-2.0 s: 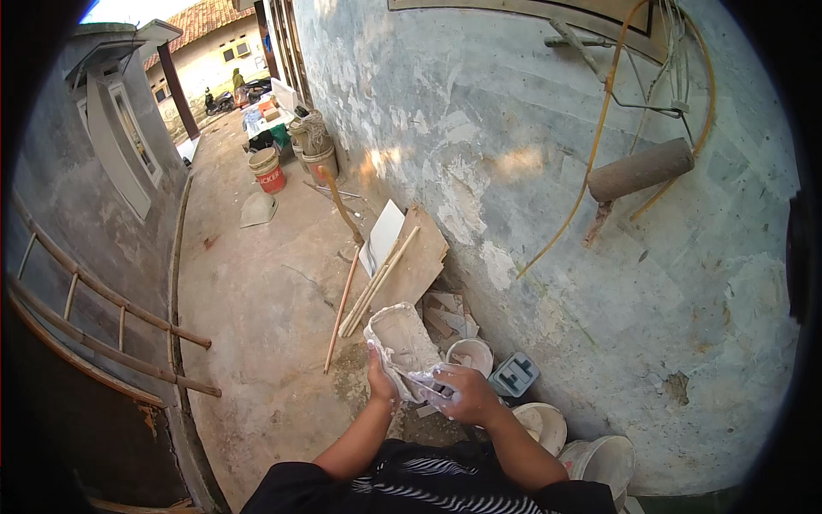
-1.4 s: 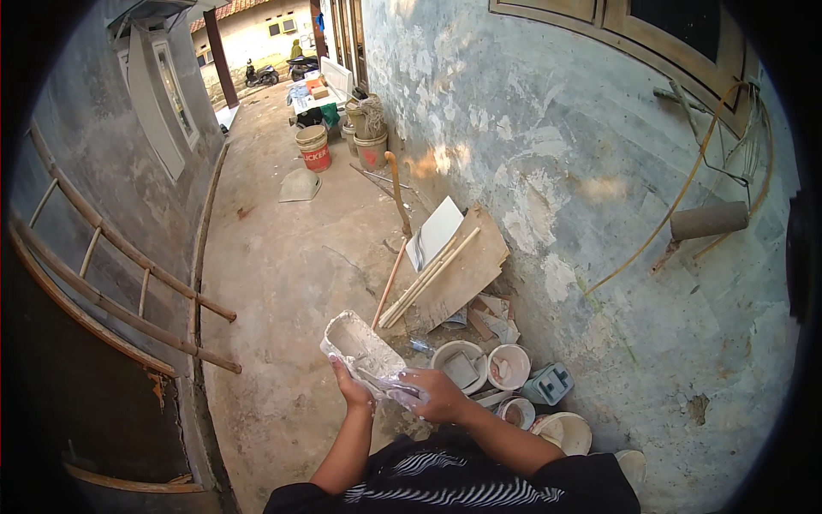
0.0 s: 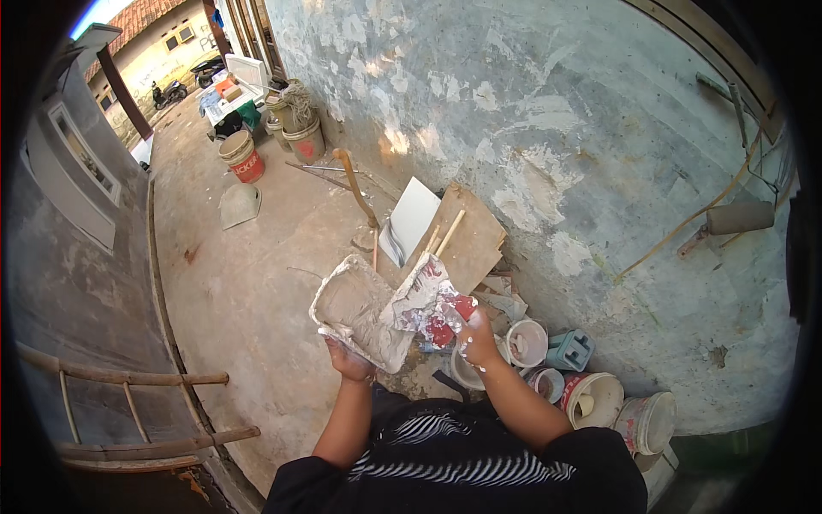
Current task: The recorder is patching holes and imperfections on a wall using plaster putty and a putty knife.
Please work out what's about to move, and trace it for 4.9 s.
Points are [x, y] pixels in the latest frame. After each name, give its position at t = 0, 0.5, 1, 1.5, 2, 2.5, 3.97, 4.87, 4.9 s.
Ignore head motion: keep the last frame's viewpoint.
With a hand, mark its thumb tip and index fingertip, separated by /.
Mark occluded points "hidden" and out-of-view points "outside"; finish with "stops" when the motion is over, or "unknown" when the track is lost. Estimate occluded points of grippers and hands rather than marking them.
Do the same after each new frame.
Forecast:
rectangular plastic tub of putty: [361, 312] [327, 267] [302, 213] [287, 164] [230, 154] [223, 141] [273, 72] [310, 68] [311, 68]
red-handled putty knife: [429, 303] [384, 269] [359, 202] [297, 157] [226, 143] [224, 133] [274, 76] [297, 65] [299, 65]
left hand: [322, 334]/[333, 300] [293, 272]/[314, 248] [264, 220]/[284, 198] [267, 173]/[279, 161] [211, 157]/[226, 150] [205, 143]/[218, 138] [265, 70]/[277, 68] [300, 64]/[312, 66] [301, 64]/[314, 66]
right hand: [444, 311]/[438, 303] [400, 265]/[394, 262] [367, 202]/[364, 202] [295, 158]/[300, 152] [231, 145]/[231, 142] [228, 134]/[230, 132] [271, 77]/[275, 78] [293, 69]/[299, 63] [295, 69]/[301, 63]

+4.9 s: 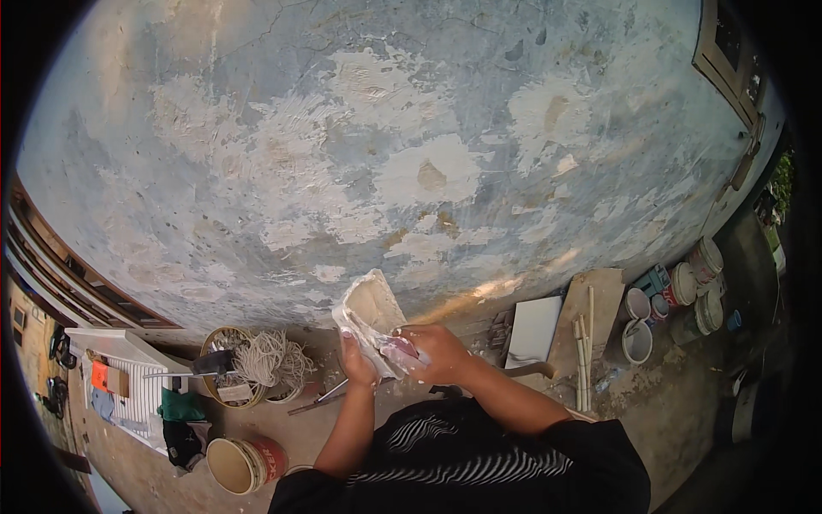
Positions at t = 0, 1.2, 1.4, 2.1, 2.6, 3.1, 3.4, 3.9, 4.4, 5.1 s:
rectangular plastic tub of putty: [372, 317] [332, 302] [324, 310] [300, 302] [292, 300] [270, 299] [269, 305] [307, 316] [275, 307] [278, 308]
red-handled putty knife: [392, 346] [328, 310] [323, 295] [308, 289] [311, 278] [295, 280] [298, 255] [278, 281] [271, 192] [256, 190]
left hand: [342, 330]/[353, 307] [299, 301]/[322, 286] [295, 299]/[322, 287] [270, 298]/[291, 283] [262, 298]/[285, 280] [240, 302]/[262, 283] [236, 310]/[256, 290] [279, 305]/[292, 290] [242, 312]/[261, 291] [246, 310]/[264, 289]
right hand: [402, 363]/[390, 338] [333, 315]/[332, 306] [325, 307]/[325, 296] [312, 298]/[312, 296] [315, 285]/[316, 285] [301, 282]/[301, 282] [305, 252]/[305, 248] [283, 286]/[284, 283] [278, 220]/[275, 205] [255, 220]/[257, 214]

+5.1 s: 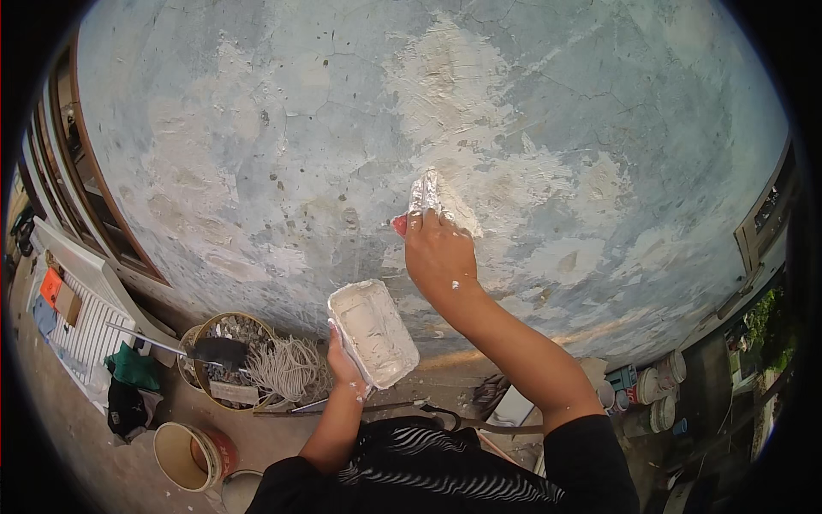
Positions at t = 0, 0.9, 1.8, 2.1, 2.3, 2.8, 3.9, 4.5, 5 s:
rectangular plastic tub of putty: [374, 333] [372, 335] [360, 342] [359, 338] [354, 330] [359, 324] [372, 326] [384, 335] [376, 336]
red-handled putty knife: [437, 206] [433, 227] [451, 204] [422, 264] [462, 302] [463, 323] [444, 338] [451, 311] [414, 326]
left hand: [331, 323]/[357, 305] [328, 326]/[355, 309] [318, 334]/[343, 313] [316, 331]/[339, 309] [306, 331]/[326, 305] [311, 346]/[333, 298] [326, 348]/[345, 300] [330, 336]/[363, 300] [335, 350]/[359, 310]
right hand: [420, 236]/[422, 230] [421, 255]/[420, 247] [443, 240]/[440, 227] [439, 291]/[434, 274] [468, 316]/[464, 304] [473, 341]/[465, 335] [457, 359]/[456, 350] [461, 338]/[461, 328] [422, 349]/[417, 339]

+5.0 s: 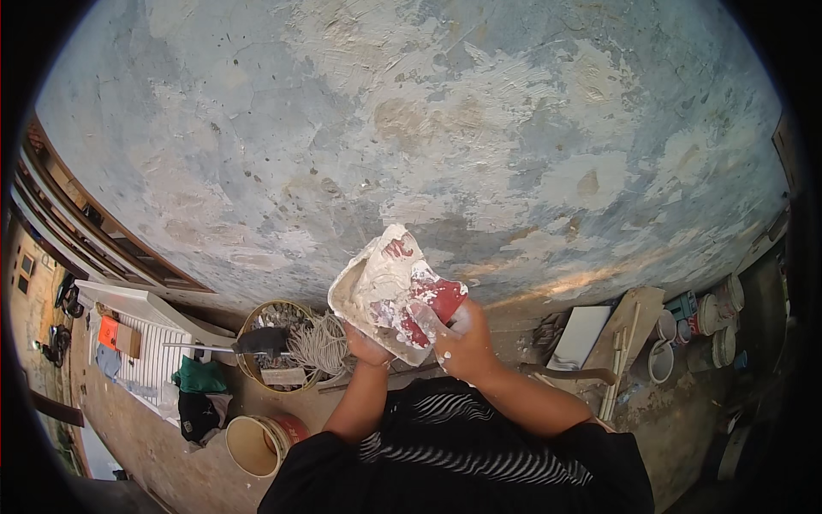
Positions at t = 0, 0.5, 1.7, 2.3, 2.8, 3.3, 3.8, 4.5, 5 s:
rectangular plastic tub of putty: [379, 301] [393, 293] [392, 289] [399, 287] [391, 290] [392, 291] [397, 291] [404, 290] [405, 291]
red-handled putty knife: [406, 287] [424, 285] [569, 265] [612, 215] [623, 182] [610, 196] [603, 213] [606, 202] [615, 214]
left hand: [339, 323]/[359, 277] [354, 315]/[375, 273] [340, 288]/[370, 259] [347, 286]/[375, 257] [341, 290]/[367, 261] [342, 289]/[368, 262] unknown
right hand: [417, 311]/[413, 299] [446, 294]/[437, 278] [575, 277]/[574, 263] [608, 218]/[614, 212] [625, 188]/[623, 178] [617, 189]/[616, 187] [604, 209]/[609, 203] [611, 197]/[610, 194] [619, 205]/[613, 200]

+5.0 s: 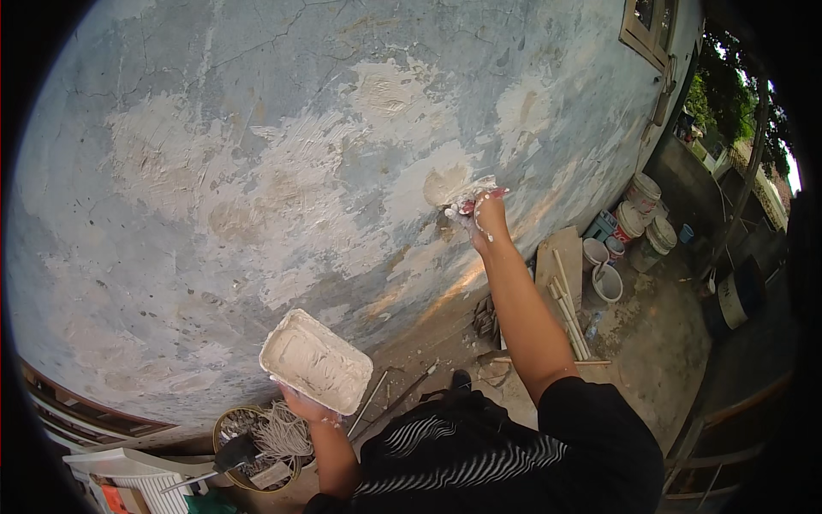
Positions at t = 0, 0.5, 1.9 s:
red-handled putty knife: [474, 198] [480, 195] [452, 192]
right hand: [474, 187]/[466, 187] [481, 193]/[476, 187] [444, 194]/[457, 183]

